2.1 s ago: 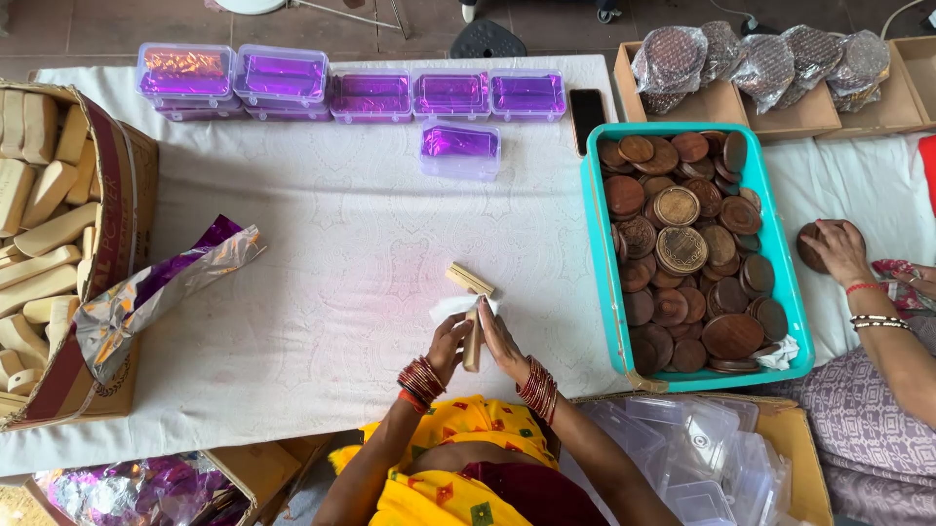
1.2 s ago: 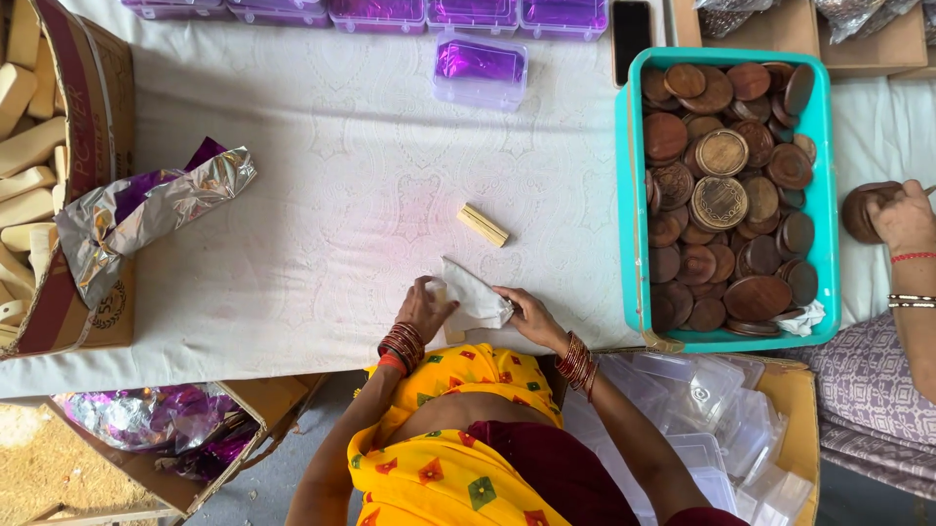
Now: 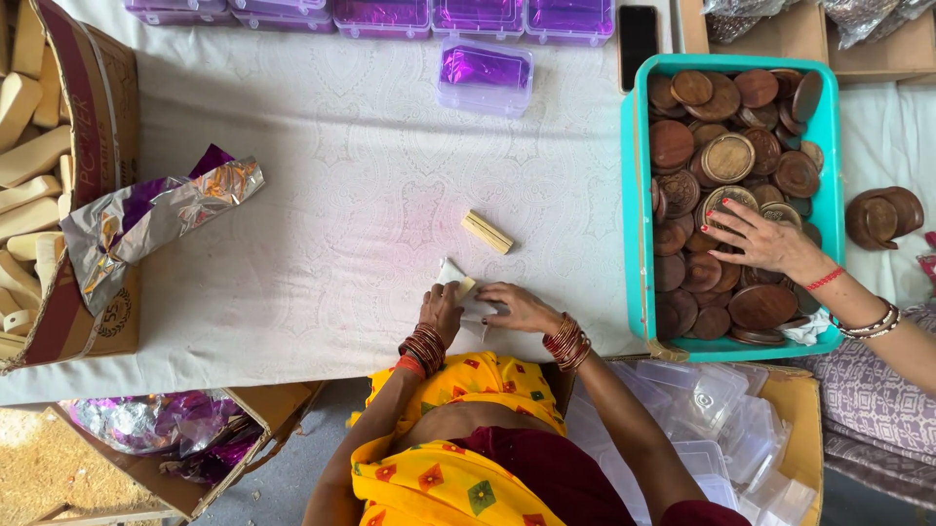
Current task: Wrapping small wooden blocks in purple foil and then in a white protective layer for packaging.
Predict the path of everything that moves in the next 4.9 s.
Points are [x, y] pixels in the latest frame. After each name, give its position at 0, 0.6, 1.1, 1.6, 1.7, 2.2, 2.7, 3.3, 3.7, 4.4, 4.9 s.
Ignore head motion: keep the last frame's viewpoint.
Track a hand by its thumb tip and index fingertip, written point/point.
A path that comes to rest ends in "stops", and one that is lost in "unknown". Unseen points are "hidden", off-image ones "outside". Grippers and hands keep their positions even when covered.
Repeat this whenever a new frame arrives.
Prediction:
plain wooden block: [461, 289] [452, 332] stops
white tissue sheet: [456, 281] [462, 325] stops
grooved wooden block: [487, 232] [487, 232] [487, 232] [487, 232] [487, 232] [487, 232] [487, 232] [487, 232] [504, 251] [454, 194] [454, 194]
clear plastic box: [486, 79] [486, 79] [499, 101] [491, 129] [486, 132] [486, 130] [489, 139] [489, 145] [488, 137] [479, 140] [479, 140]
purple foil wrapper: [486, 67] [486, 67] [497, 91] [487, 123] [483, 126] [479, 131] [481, 138] [482, 137] [479, 146] [483, 233] [485, 280]
left hand: [460, 310]/[458, 283] [452, 310]/[449, 285] [467, 275]/[466, 255] [479, 204]/[489, 177] [473, 205]/[488, 177] [475, 197]/[489, 166] [469, 202]/[484, 175] [488, 212]/[493, 185] [488, 260]/[503, 225] [427, 229]/[432, 209] [444, 268]/[466, 236]
right hand: [486, 321]/[477, 294] [516, 147]/[524, 98] [531, 140]/[503, 112] [519, 170]/[500, 147] [520, 166]/[500, 145] [513, 130]/[521, 127] [488, 149]/[490, 109] [489, 157]/[490, 120] [486, 163]/[493, 124] [485, 248]/[484, 228] [488, 277]/[481, 279]

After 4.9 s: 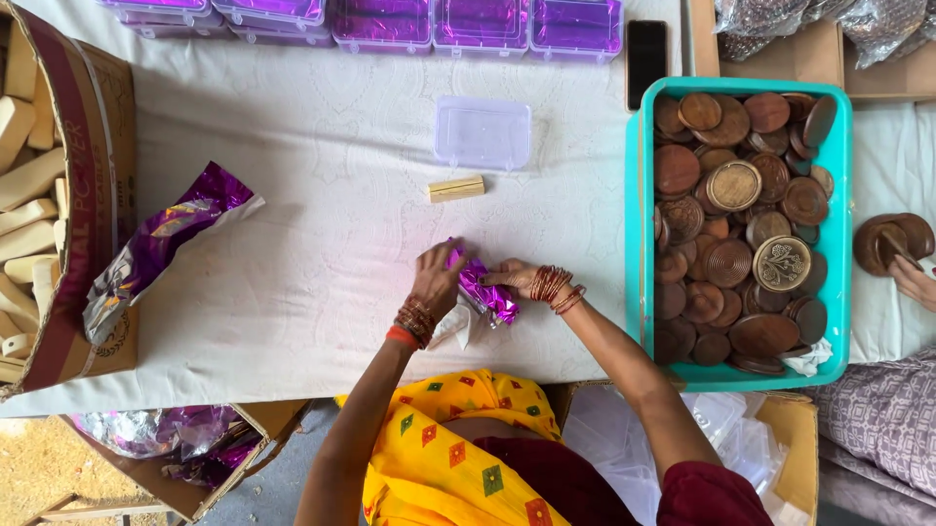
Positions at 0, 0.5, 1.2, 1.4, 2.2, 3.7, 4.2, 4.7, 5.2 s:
purple foil wrapper: [481, 285] [491, 283] [494, 270] [493, 269] [490, 277] [480, 312] stops
left hand: [439, 272]/[463, 240] [475, 273]/[484, 264] [474, 268]/[484, 260] [479, 268]/[497, 245] [471, 284]/[478, 261] [473, 263]/[485, 252] [482, 262]/[483, 261] [468, 267]/[488, 254] [481, 283]/[483, 253]
right hand: [484, 281]/[477, 283] [486, 269]/[488, 268] [487, 309]/[486, 290] [491, 294]/[484, 285] [486, 313]/[489, 305] [496, 288]/[495, 278] [498, 288]/[495, 270] [500, 288]/[496, 272] [508, 282]/[502, 270]

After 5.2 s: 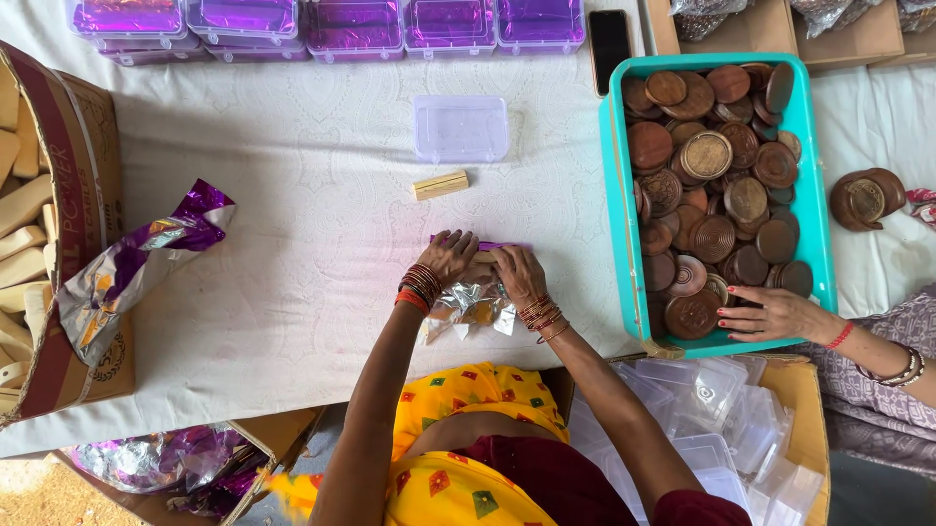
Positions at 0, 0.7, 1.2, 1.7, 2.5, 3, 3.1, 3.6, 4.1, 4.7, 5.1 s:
white tissue sheet: [450, 327] [450, 327] [450, 327] [450, 327] [450, 327] [450, 325] [448, 325] [445, 332] [451, 345] stops
purple foil wrapper: [475, 286] [478, 293] [480, 279] [479, 278] [482, 272] [487, 274] [488, 269] [488, 273] [489, 269] [483, 281] [483, 285]
left hand: [475, 266]/[474, 236] [467, 276]/[471, 242] [480, 263]/[469, 246] [472, 271]/[472, 246] [470, 253]/[470, 253] [473, 254]/[471, 254] [475, 255]/[475, 248] [475, 249]/[473, 251] stops
right hand: [502, 261]/[495, 250] [495, 269]/[483, 260] [497, 267]/[485, 259] [495, 268]/[485, 261] [502, 284]/[493, 264] [452, 348]/[431, 339] [448, 338]/[432, 322] [448, 329]/[440, 323] [469, 336]/[463, 317] [501, 329]/[491, 322] [506, 332]/[495, 331]

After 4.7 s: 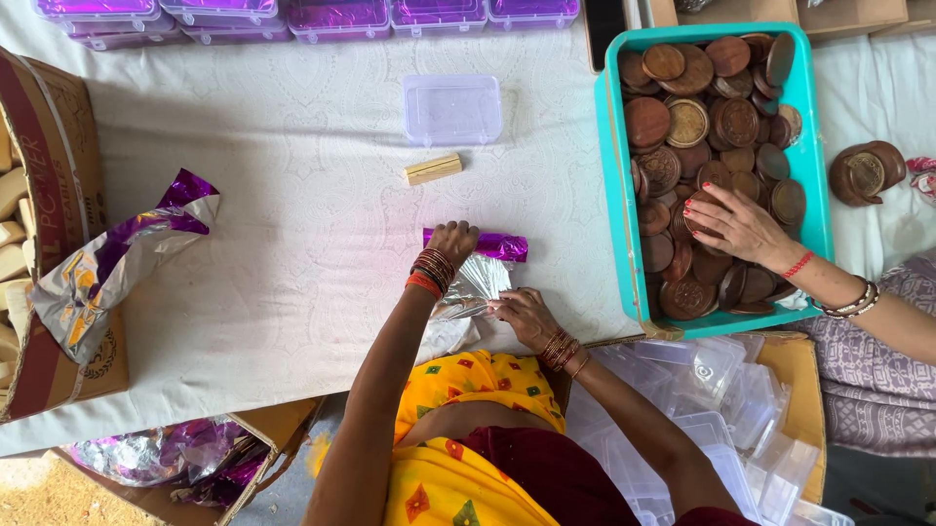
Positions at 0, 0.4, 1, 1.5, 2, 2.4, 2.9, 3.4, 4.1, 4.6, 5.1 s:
purple foil wrapper: [481, 266] [481, 270] [474, 273] [476, 277] [472, 278] [469, 276] [468, 275] [474, 269] [474, 276] [469, 283] [477, 286]
left hand: [469, 237]/[468, 233] [471, 245]/[470, 241] [468, 242]/[474, 230] [465, 251]/[470, 239] [457, 247]/[461, 233] [441, 255]/[465, 228] [426, 244]/[435, 227] [460, 257]/[465, 231] [464, 250]/[470, 234] [467, 259]/[467, 236] [471, 276]/[466, 269]
right hand: [500, 315]/[491, 308] [505, 317]/[494, 317] [487, 256]/[488, 225] [494, 254]/[484, 240] [492, 251]/[483, 235] [490, 252]/[482, 235] [493, 248]/[484, 234] [489, 261]/[493, 222] [491, 251]/[480, 237] [486, 266]/[481, 255] [487, 286]/[483, 280]

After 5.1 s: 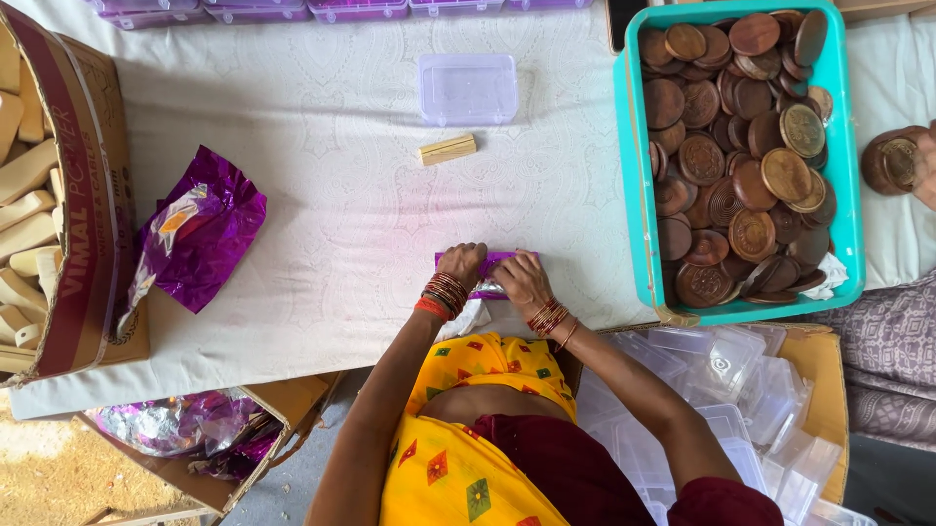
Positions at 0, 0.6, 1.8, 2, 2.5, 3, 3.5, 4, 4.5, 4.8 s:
purple foil wrapper: [487, 275] [479, 278] [469, 233] [465, 234] [472, 234] [498, 240] [518, 218] [510, 218] [500, 206] [486, 193]
left hand: [482, 265]/[477, 258] [480, 284]/[480, 244] [465, 250]/[455, 235] [460, 249]/[460, 238] [467, 253]/[468, 233] [493, 266]/[497, 236] [512, 263]/[499, 225] [496, 248]/[483, 215] [433, 161]/[434, 146] [422, 152]/[430, 141]
right hand: [497, 275]/[494, 269] [488, 285]/[488, 259] [513, 264]/[532, 239] [499, 240]/[485, 236] [515, 222]/[488, 228] [548, 233]/[511, 220] [508, 244]/[513, 220] [501, 240]/[499, 227] [505, 209]/[506, 205] [493, 196]/[493, 194]

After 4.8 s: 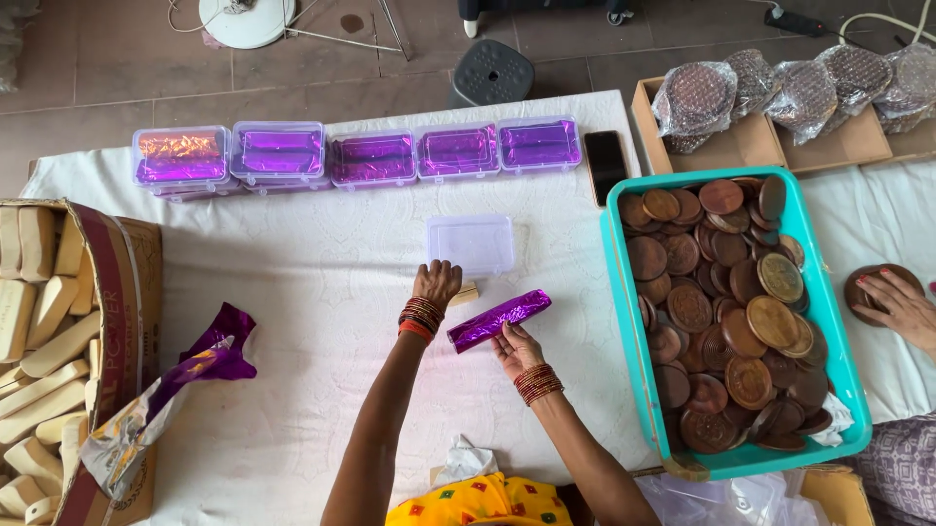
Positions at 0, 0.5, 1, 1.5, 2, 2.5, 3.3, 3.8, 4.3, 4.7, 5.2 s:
white tissue sheet: [468, 462] [468, 462] [468, 462] [468, 462] [468, 462] [468, 462] [468, 462] [465, 445] [450, 438] stops
grooved wooden block: [462, 295] [462, 295] [462, 295] [462, 295] [462, 295] [462, 295] [462, 295] [446, 298] [459, 405] [465, 413] [442, 406]
clear plastic box: [471, 245] [483, 229] [484, 223] [479, 232] [476, 229] [475, 228] [469, 230] [455, 229] stops
purple foil wrapper: [499, 320] [486, 245] [487, 223] [477, 221] [476, 224] [475, 219] [466, 218] [454, 219] stops
silver and purple foil sheet: [158, 394] [158, 394] [158, 394] [158, 394] [158, 394] [158, 394] [158, 394] [158, 394] [158, 394] [177, 373] [224, 292]
left hand: [440, 284]/[448, 275] [451, 231]/[449, 228] [449, 221]/[449, 224] [450, 248]/[434, 235] [454, 258]/[451, 233] [443, 268]/[446, 237] [424, 284]/[442, 260] [455, 459]/[456, 426] [296, 359]/[284, 335] [183, 358]/[181, 355] [249, 339]/[246, 330]
right hand: [504, 323]/[505, 321] [480, 256]/[480, 259] [478, 227]/[479, 229] [476, 225]/[487, 228] [479, 234]/[491, 235] [490, 248]/[504, 230] [487, 258]/[501, 226] [464, 325]/[454, 295] [484, 417]/[468, 395] [479, 429]/[468, 400] [454, 453]/[434, 418]

